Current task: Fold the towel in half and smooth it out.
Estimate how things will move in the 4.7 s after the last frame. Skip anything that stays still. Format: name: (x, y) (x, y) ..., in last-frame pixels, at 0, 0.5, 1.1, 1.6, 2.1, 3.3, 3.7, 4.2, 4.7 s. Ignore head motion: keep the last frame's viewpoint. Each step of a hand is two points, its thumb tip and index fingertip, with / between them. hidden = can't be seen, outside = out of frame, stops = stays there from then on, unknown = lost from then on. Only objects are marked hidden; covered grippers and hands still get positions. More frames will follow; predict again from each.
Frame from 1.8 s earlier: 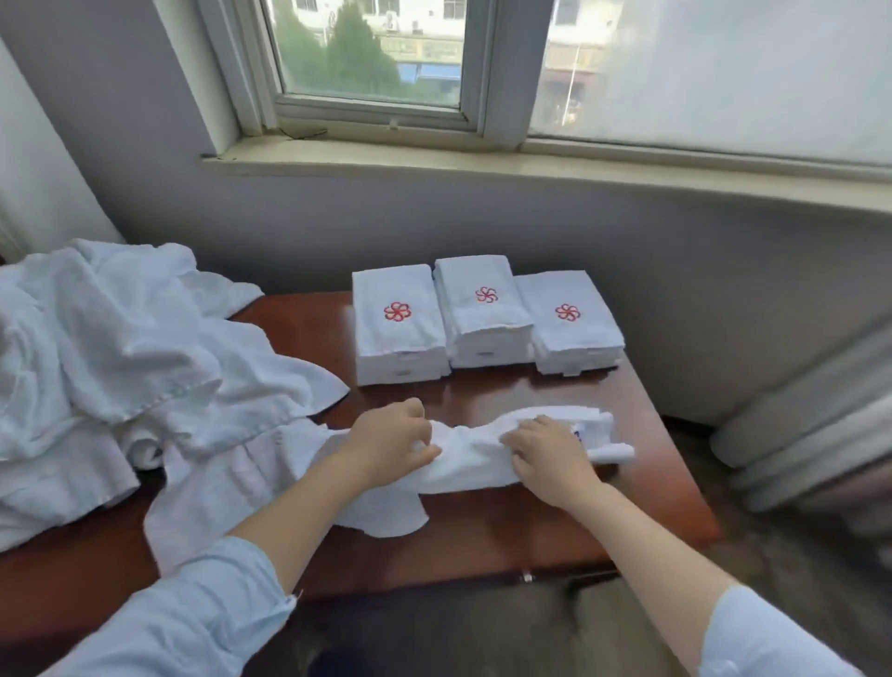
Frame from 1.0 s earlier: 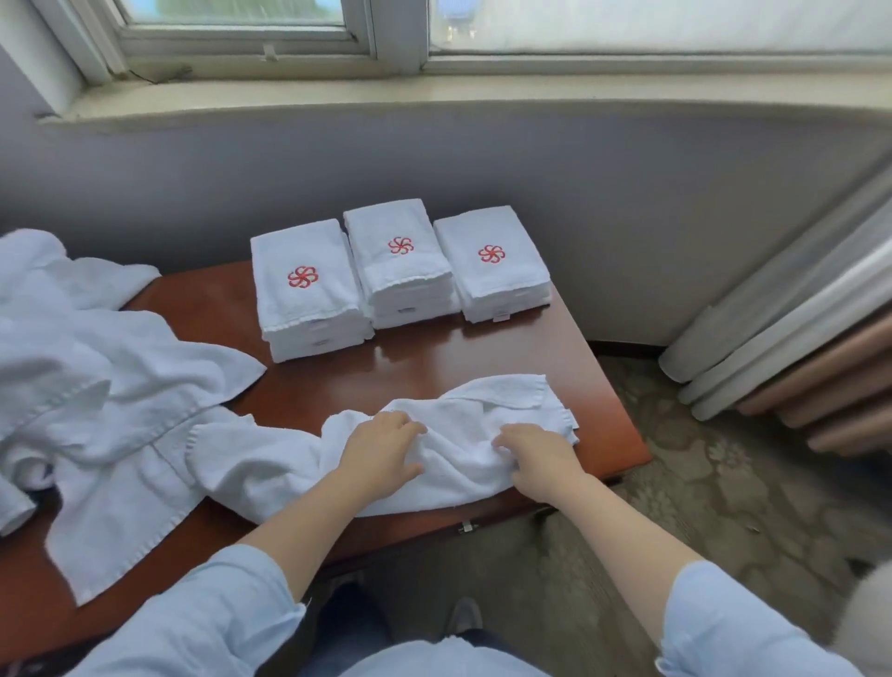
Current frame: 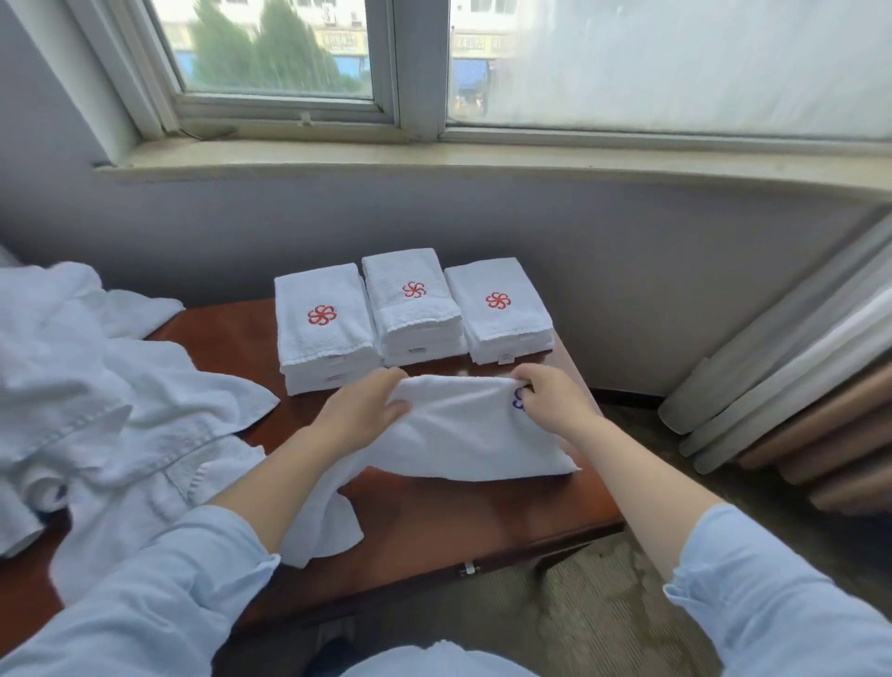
white towel with blue flower emblem: (407, 436) (432, 425) (435, 458) (429, 444) (403, 432) (294, 458) (264, 457) (302, 461) (342, 450)
left hand: (406, 400)/(405, 383) (449, 446)/(454, 422) (343, 499)/(348, 478) (238, 475)/(226, 460) (259, 416)/(256, 408) (180, 390)/(169, 432) (170, 459)/(182, 464) (335, 454)/(347, 445) (400, 444)/(401, 413)
right hand: (531, 390)/(514, 394) (560, 389)/(540, 389) (428, 472)/(411, 462) (304, 443)/(299, 428) (284, 405)/(276, 405) (175, 474)/(178, 467) (242, 500)/(230, 493) (409, 454)/(413, 435) (483, 411)/(476, 377)

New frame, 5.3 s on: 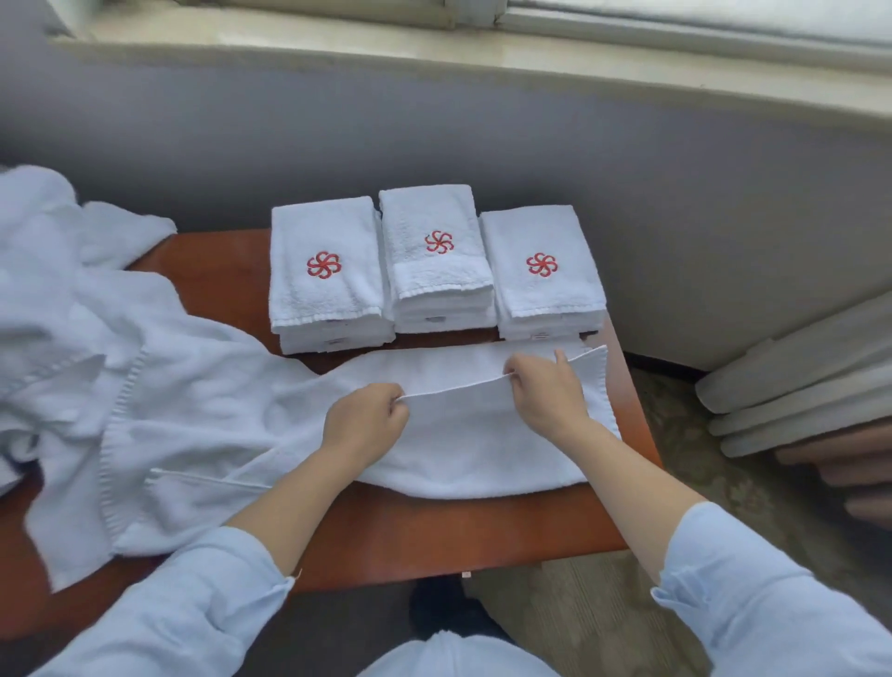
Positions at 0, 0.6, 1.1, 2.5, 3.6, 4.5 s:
white towel with blue flower emblem: (355, 433) (351, 510) (355, 495) (405, 460) (419, 455) (409, 471)
left hand: (391, 402)/(389, 416) (398, 602)/(391, 621) (450, 531)/(450, 530) (451, 367)/(452, 360) (471, 363)/(470, 358) (471, 447)/(481, 432)
right hand: (528, 372)/(513, 376) (556, 600)/(538, 584) (584, 532)/(562, 519) (584, 353)/(575, 353) (618, 322)/(600, 324) (598, 434)/(579, 423)

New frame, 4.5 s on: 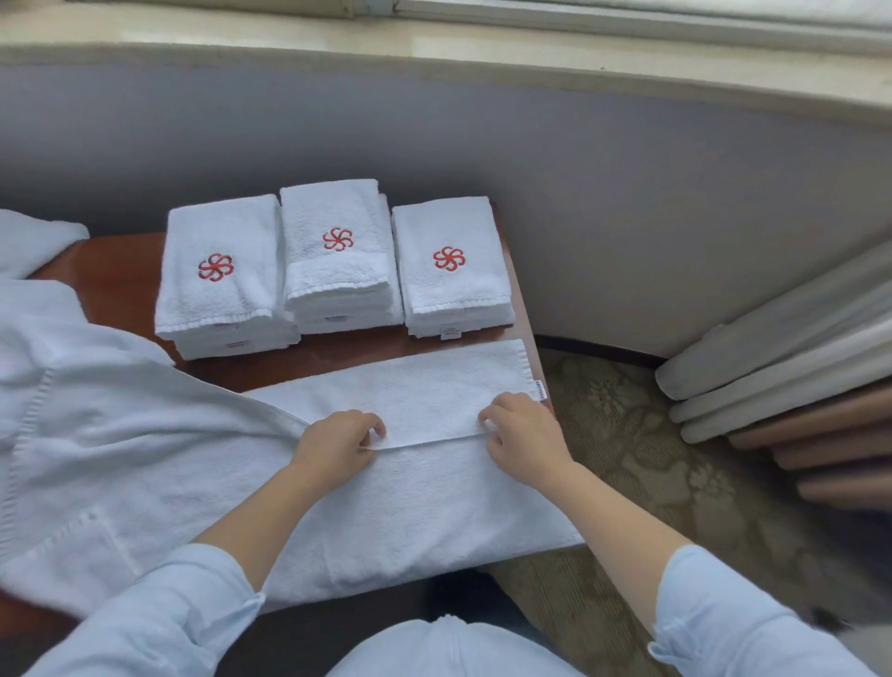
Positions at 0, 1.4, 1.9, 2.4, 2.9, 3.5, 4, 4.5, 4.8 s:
white towel with blue flower emblem: (300, 475) (333, 458) (284, 469) (221, 460) (235, 461) (254, 467) (276, 492) (283, 462) (272, 437)
left hand: (371, 447)/(383, 432) (150, 456)/(152, 429) (88, 447)/(79, 441) (46, 392)/(51, 406) (61, 487)/(61, 484) (29, 578)/(40, 544) (3, 564)/outside outside (5, 438)/outside
right hand: (497, 430)/(482, 419) (274, 407)/(261, 372) (174, 390)/(190, 365) (76, 361)/(79, 365) (81, 456)/(64, 455) (111, 493)/(79, 496) (102, 604)/(108, 584) (183, 449)/(189, 448) (192, 397)/(188, 400)

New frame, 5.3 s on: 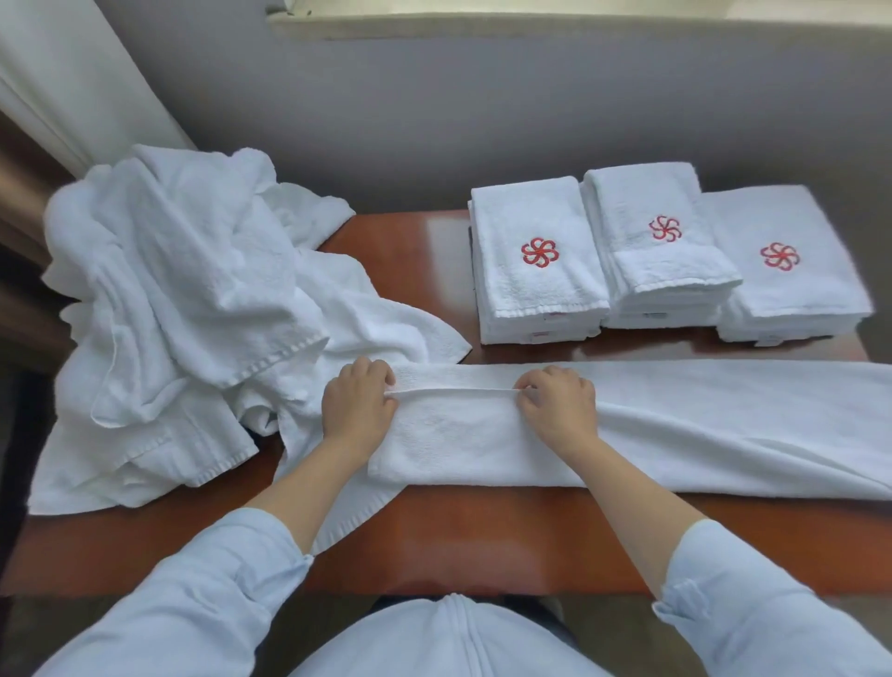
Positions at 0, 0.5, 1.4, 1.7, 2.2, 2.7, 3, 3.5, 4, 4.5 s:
white towel with blue flower emblem: (641, 426) (609, 426) (659, 428) (686, 424) (666, 421) (672, 428) (678, 425) (647, 426) (639, 425) (673, 430)
left hand: (385, 396)/(386, 382) (545, 409)/(559, 395) (773, 436)/(762, 434) (792, 377)/(783, 374) (785, 430)/(784, 406) (650, 448)/(643, 400) (506, 445)/(499, 396) (397, 430)/(376, 395) (401, 410)/(379, 396) (460, 387)/(467, 389)
right hand: (528, 389)/(521, 385) (641, 419)/(637, 397) (878, 451)/(845, 446) outside/(881, 380) (856, 431)/(831, 413) (745, 441)/(714, 417) (609, 445)/(585, 406) (485, 451)/(465, 411) (473, 463)/(444, 415) (482, 386)/(466, 382)

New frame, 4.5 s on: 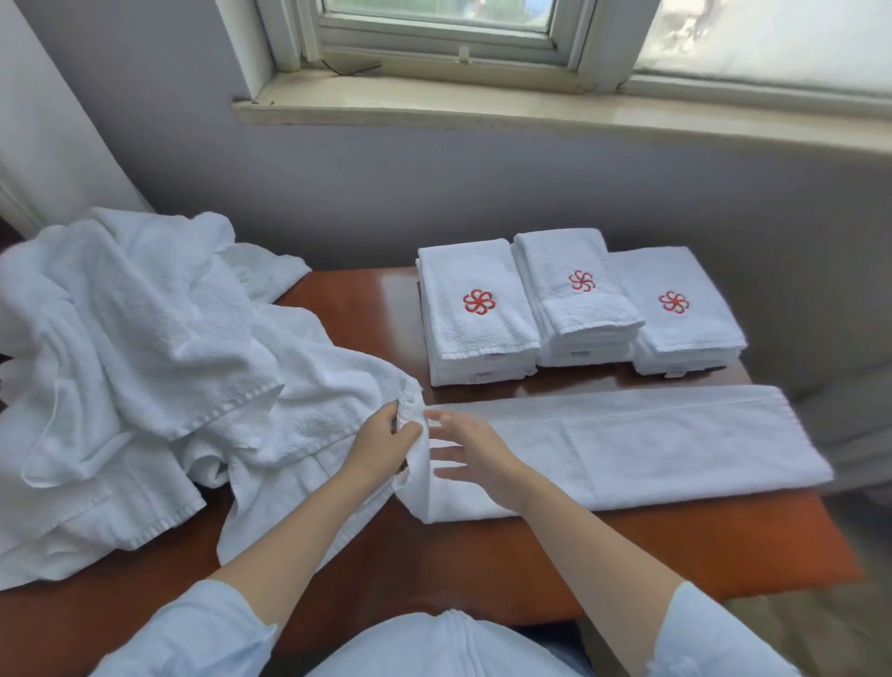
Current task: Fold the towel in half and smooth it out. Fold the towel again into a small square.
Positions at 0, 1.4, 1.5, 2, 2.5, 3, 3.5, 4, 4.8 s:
white towel with blue flower emblem: (599, 449) (672, 442) (667, 443) (633, 455) (619, 458) (641, 460) (654, 466) (587, 475) (534, 463)
left hand: (412, 425)/(419, 426) (553, 439)/(545, 404) (556, 446)/(546, 415) (535, 465)/(518, 427) (616, 434)/(613, 412) (742, 426)/(739, 383) (767, 410)/(767, 405) (667, 380)/(685, 383) (429, 432)/(445, 439)
right hand: (432, 421)/(418, 419) (610, 421)/(599, 382) (594, 434)/(587, 394) (571, 457)/(568, 415) (677, 460)/(676, 420) (759, 465)/(777, 429) (768, 462)/(776, 436) (715, 444)/(727, 448) (463, 504)/(472, 492)

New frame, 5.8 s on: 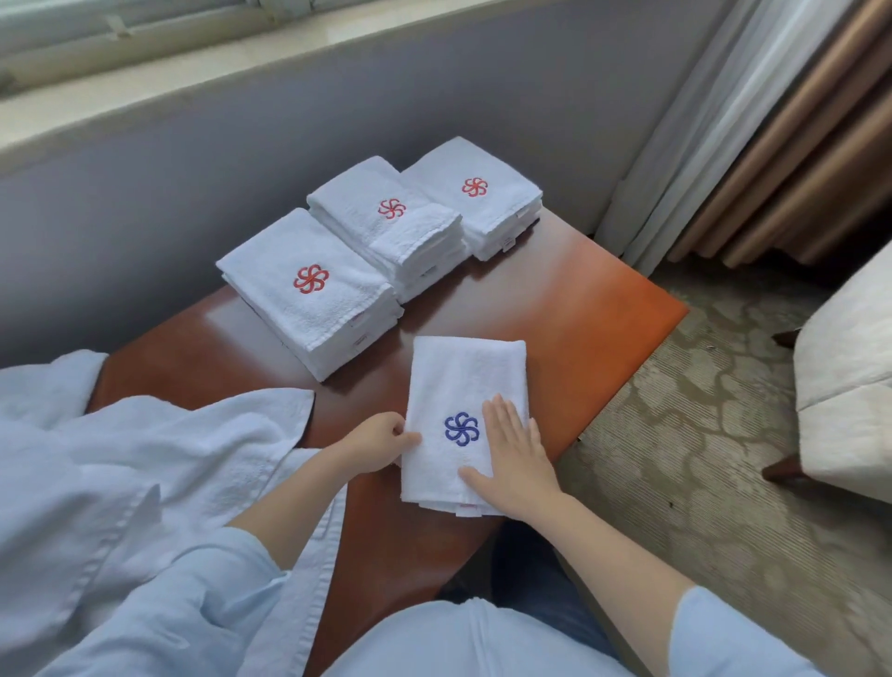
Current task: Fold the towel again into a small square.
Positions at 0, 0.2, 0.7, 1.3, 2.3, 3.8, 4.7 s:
white towel with blue flower emblem: (466, 422) (469, 427) (476, 432) (524, 349) (492, 139) (471, 146) (509, 129)
left hand: (418, 433)/(404, 442) (414, 450)/(400, 449) (433, 464)/(417, 381) (483, 379)/(472, 301) (471, 182)/(432, 140) (488, 210)/(474, 166) (482, 243)/(436, 216)
right hand: (464, 461)/(490, 397) (468, 497)/(498, 413) (506, 448)/(512, 405) (571, 375)/(556, 310) (527, 146)/(491, 117) (496, 183)/(483, 158) (499, 227)/(455, 186)

